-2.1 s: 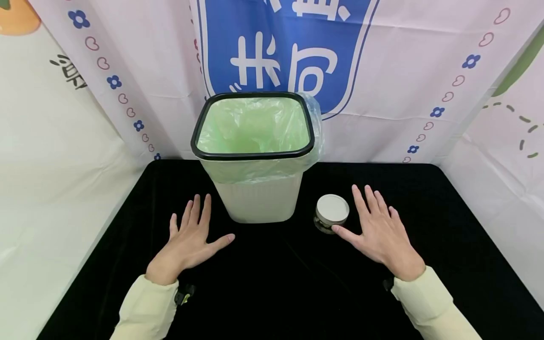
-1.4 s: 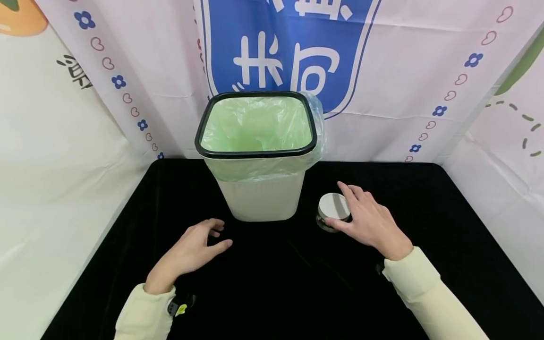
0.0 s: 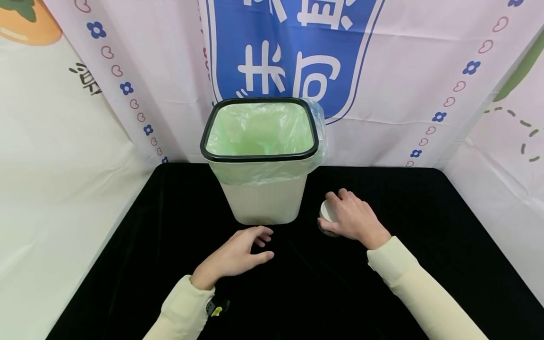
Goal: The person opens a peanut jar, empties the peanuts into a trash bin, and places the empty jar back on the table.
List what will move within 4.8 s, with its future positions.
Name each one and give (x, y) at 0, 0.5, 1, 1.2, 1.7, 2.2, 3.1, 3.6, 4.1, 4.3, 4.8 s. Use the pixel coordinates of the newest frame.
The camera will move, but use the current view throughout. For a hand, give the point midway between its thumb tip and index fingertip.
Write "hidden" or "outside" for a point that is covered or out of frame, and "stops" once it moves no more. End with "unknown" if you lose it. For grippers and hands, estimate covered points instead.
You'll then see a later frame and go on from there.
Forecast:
clear jar of peanuts: (331, 226) (328, 229) (320, 234) (317, 235) (308, 238) (302, 236) (298, 242) (299, 246) (298, 250) stops
white round jar lid: (336, 211) (332, 214) (324, 217) (320, 218) (313, 220) (307, 221) (301, 229) (301, 234) (300, 240) stops
left hand: (265, 243) (279, 239) (295, 233) (303, 230) (311, 230) (305, 230) (304, 236) (304, 241) (305, 248) stops
right hand: (316, 209) (314, 212) (305, 216) (301, 217) (294, 221) (287, 221) (282, 229) (282, 235) (280, 242) (279, 244) (280, 247)

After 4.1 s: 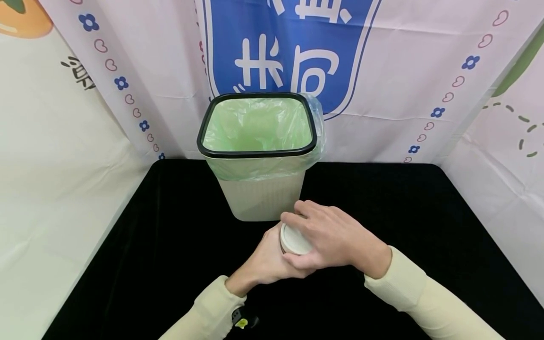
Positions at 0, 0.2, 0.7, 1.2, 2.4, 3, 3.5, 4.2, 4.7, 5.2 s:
right hand: (278, 239) (277, 241) (278, 244) (283, 227) (280, 231) (279, 235) (273, 236) (281, 226) (280, 229) (277, 230)

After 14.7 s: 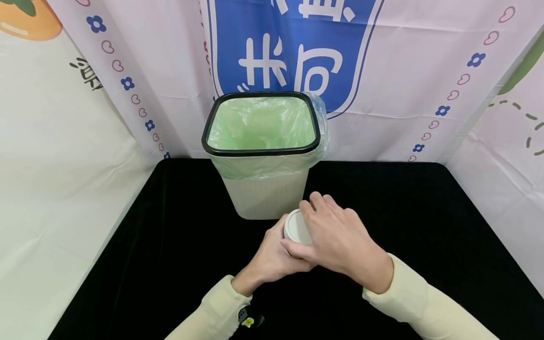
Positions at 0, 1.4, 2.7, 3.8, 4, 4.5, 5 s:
white round jar lid: (303, 228) (303, 230) (308, 224) (323, 214) (328, 212) (334, 211) (338, 216)
right hand: (289, 228) (283, 233) (287, 227) (306, 214) (311, 212) (318, 209) (323, 215)

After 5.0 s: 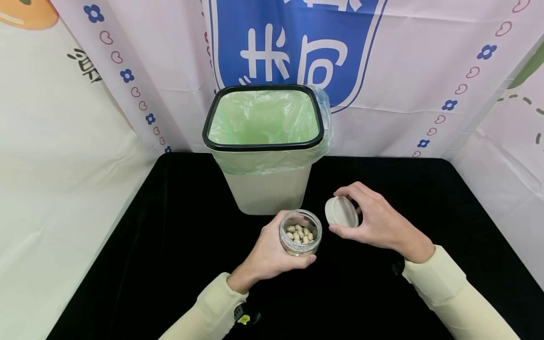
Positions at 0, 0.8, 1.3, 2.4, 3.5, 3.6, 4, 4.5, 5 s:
clear jar of peanuts: (300, 234) (299, 234) (298, 234) (295, 233) (288, 230) (288, 230) (287, 230) (284, 229) (280, 228)
white round jar lid: (342, 213) (351, 222) (351, 226) stops
left hand: (303, 236) (301, 236) (301, 235) (299, 235) (292, 231) (292, 230) (290, 230) (288, 229) (284, 228)
right hand: (326, 212) (334, 221) (333, 225) (329, 214) (330, 167) (330, 158) (320, 136) stops

